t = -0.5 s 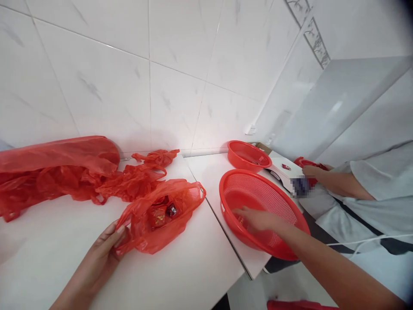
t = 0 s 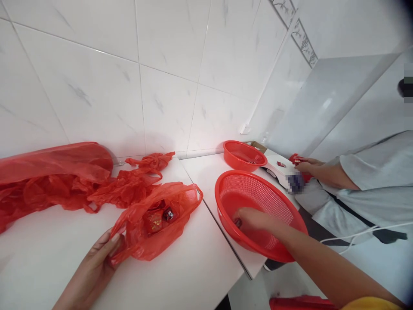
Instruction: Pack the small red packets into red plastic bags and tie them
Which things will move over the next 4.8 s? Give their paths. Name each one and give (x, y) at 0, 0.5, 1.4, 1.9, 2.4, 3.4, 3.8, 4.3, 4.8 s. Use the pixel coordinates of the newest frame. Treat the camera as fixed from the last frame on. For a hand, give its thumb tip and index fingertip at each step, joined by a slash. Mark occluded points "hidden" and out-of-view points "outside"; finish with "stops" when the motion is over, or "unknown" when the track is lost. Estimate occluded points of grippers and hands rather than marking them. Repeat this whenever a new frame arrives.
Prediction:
red plastic bag: (157, 221) (158, 222) (154, 221) (156, 221) (145, 235) (138, 269) (135, 246) (145, 244) (144, 252)
small red packet: (238, 222) (215, 216) (174, 205) (174, 205) hidden hidden hidden hidden hidden
left hand: (125, 238)/(124, 228) (125, 237)/(126, 228) (119, 235)/(127, 223) (112, 233)/(116, 230) (71, 222)/(68, 179) (102, 286)/(101, 290) (78, 242)/(95, 228) (131, 229)/(130, 226) (116, 236)/(131, 223)

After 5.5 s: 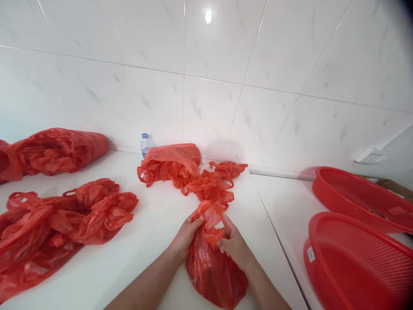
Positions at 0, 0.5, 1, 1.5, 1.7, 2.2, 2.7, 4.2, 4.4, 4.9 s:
red plastic bag: (215, 261) (219, 269) (219, 269) (220, 260) (220, 259) (225, 262) (225, 256) (86, 264) (103, 246) (103, 248)
red plastic bag: (208, 187) (208, 187) (208, 187) (208, 187) (208, 187) (208, 187) (208, 187) (208, 187) (211, 191) (210, 204)
left hand: (206, 218)/(207, 218) (215, 237)/(211, 211) (210, 228)/(211, 232) (208, 223)/(203, 228) (213, 231)/(206, 233) (217, 248)/(217, 248) (204, 239)/(204, 244) (69, 277)/(53, 249) (87, 271)/(83, 242) (186, 244)/(184, 224)
right hand: (213, 239)/(211, 214) (215, 224)/(219, 233) (239, 216)/(218, 222) (221, 235)/(221, 214) (227, 228)/(223, 217) (231, 229)/(224, 223) (245, 220)/(241, 214) (220, 216)/(219, 208) (218, 213)/(219, 204) (205, 231)/(202, 222)

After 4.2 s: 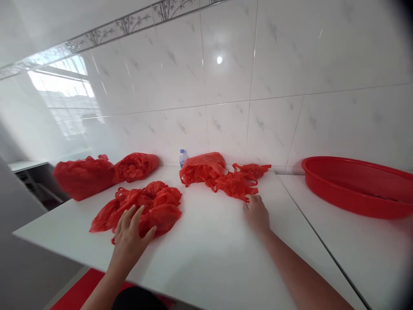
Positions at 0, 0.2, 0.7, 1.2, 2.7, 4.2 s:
red plastic bag: (161, 220) (167, 217) (171, 208) stops
red plastic bag: (235, 185) (237, 184) (237, 193) (239, 198) (221, 192) (245, 203)
left hand: (155, 224)/(148, 207) (160, 230)/(157, 212) (220, 214)/(218, 204) (225, 201)/(227, 205) (195, 191)/(199, 187) (214, 196)/(219, 197)
right hand: (248, 203)/(247, 198) (246, 202)/(246, 194) (235, 213)/(233, 207) (238, 208)/(236, 200) unknown

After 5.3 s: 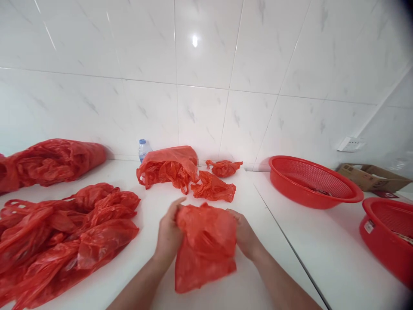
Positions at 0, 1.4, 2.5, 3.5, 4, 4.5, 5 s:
red plastic bag: (205, 244) (195, 211) (197, 223) (207, 244) (205, 239) (200, 234) (203, 236)
red plastic colander basket with sticker: (390, 237) (390, 237) (390, 237) (390, 237) (390, 237) (390, 237) outside
left hand: (188, 219)/(186, 200) (164, 203)/(162, 206) (183, 247)/(181, 224) (182, 269)/(204, 265) (184, 220)/(180, 211) unknown
right hand: (219, 220)/(221, 224) (237, 220)/(231, 220) (206, 241)/(205, 224) (216, 243)/(214, 222) (223, 252)/(221, 218) (232, 233)/(228, 217) (374, 234)/(393, 219)

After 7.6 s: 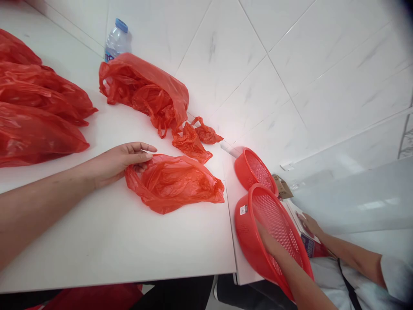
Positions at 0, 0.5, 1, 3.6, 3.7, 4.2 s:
red plastic bag: (174, 183) (174, 183) (172, 180) (172, 171) (173, 170) (166, 170)
handful of small red and white packets: hidden hidden (279, 197) (174, 169) stops
small red packet: hidden hidden hidden (273, 224) (283, 213) (180, 159)
left hand: (154, 154)/(156, 151) (154, 157)/(156, 151) (151, 153)/(150, 148) (148, 154)/(148, 145) stops

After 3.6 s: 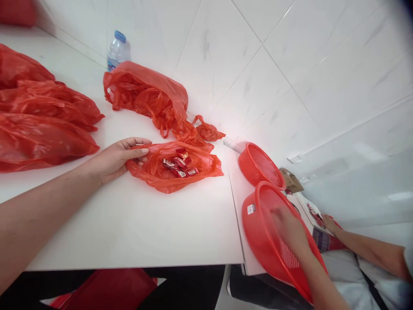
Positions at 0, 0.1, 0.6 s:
small red packet: (277, 214) (287, 201) (181, 155)
right hand: (276, 208)/(274, 205) (278, 202)/(276, 196) (198, 165)/(202, 153)

